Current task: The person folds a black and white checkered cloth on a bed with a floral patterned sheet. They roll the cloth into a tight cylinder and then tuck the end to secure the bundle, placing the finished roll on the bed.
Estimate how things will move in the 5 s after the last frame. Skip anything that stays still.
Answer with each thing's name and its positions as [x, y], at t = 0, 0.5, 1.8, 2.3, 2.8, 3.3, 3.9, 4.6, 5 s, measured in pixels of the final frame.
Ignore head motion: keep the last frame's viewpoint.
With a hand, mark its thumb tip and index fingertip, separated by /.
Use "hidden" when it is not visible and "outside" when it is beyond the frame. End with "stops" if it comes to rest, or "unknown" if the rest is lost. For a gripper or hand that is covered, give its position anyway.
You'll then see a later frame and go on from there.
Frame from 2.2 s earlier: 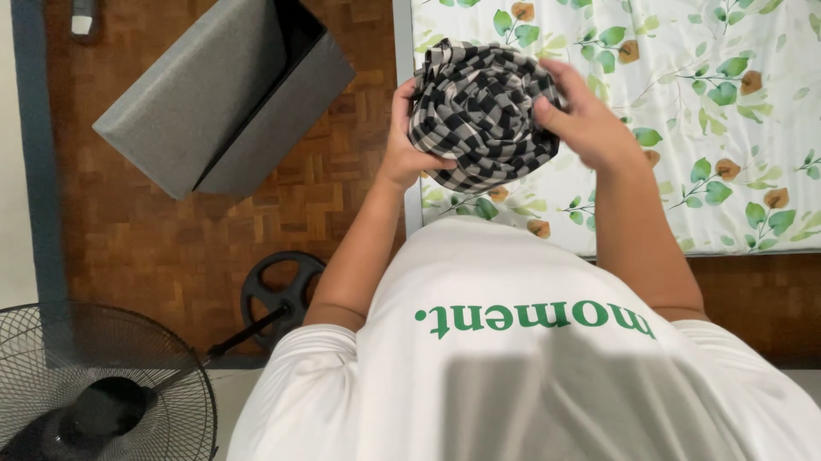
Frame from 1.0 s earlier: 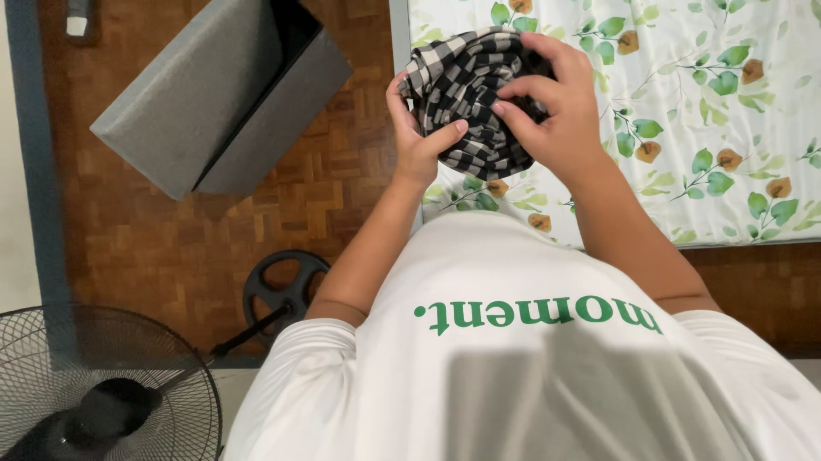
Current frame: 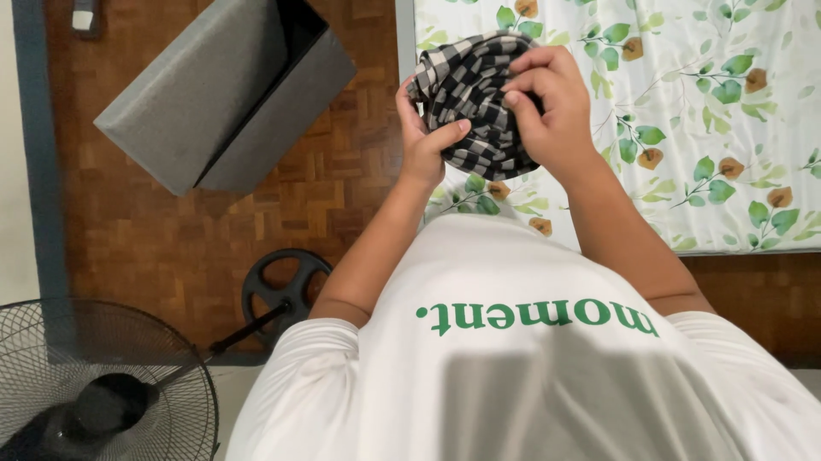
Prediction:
rolled black and white checkered cloth: [480, 105] [476, 109] [485, 108] [484, 106] [491, 116] [507, 148] [534, 180] [678, 180] [671, 169]
left hand: [458, 130]/[425, 74] [464, 131]/[425, 85] [456, 119]/[437, 84] [448, 117]/[433, 87] [474, 118]/[437, 92] [508, 141]/[461, 118] [541, 175]/[495, 140] [726, 167]/[638, 132] [692, 162]/[632, 132]
right hand: [512, 96]/[508, 94] [490, 117]/[493, 111] [494, 118]/[489, 101] [501, 113]/[508, 46] [534, 104]/[532, 99] [538, 147]/[549, 138] [564, 185]/[568, 177] [697, 189]/[701, 175] [693, 173]/[696, 164]

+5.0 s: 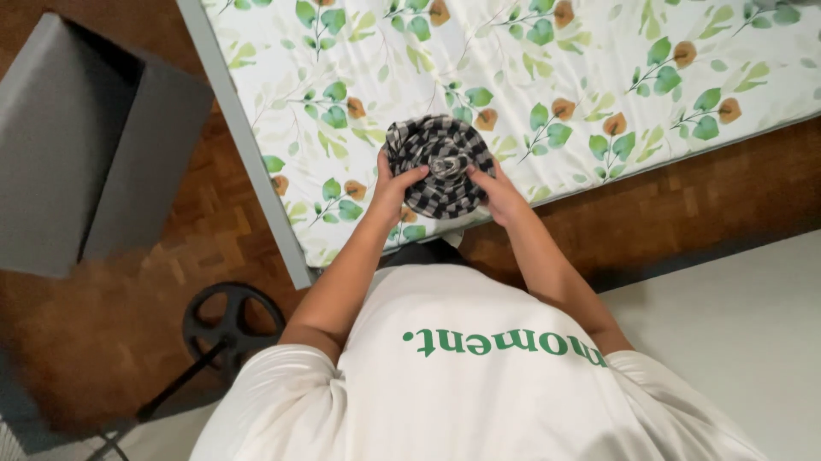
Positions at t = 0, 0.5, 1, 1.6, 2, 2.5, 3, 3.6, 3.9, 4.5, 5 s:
rolled black and white checkered cloth: [440, 165] [458, 108] [508, 33] outside outside outside outside outside outside outside outside
left hand: [433, 166]/[393, 140] [448, 98]/[407, 80] [513, 5]/[457, 11] outside outside outside outside outside outside outside [505, 11]/outside
right hand: [462, 163]/[479, 145] [469, 112]/[487, 103] [529, 43]/[542, 38] outside outside outside outside outside outside outside [505, 8]/outside

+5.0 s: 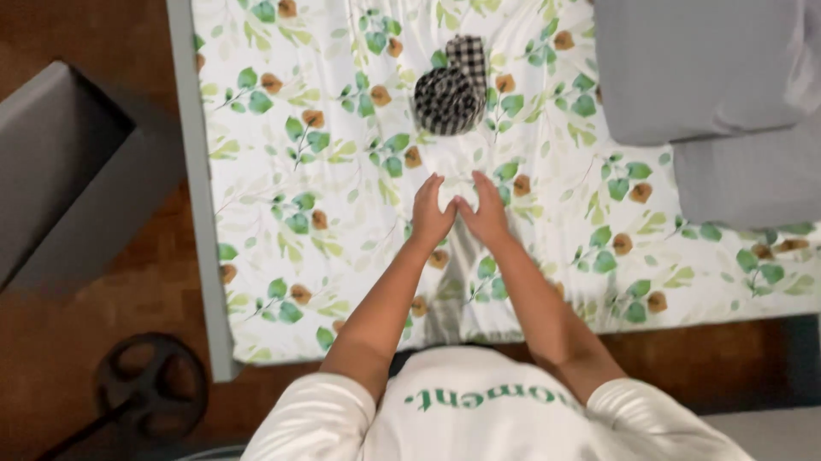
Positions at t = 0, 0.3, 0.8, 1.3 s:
left hand: [456, 201]/[443, 178] [455, 245]/[445, 219] [433, 313]/[421, 297] [340, 432]/[327, 422]
right hand: [457, 200]/[472, 174] [458, 243]/[475, 217] [432, 318]/[435, 281] [339, 450]/[319, 417]

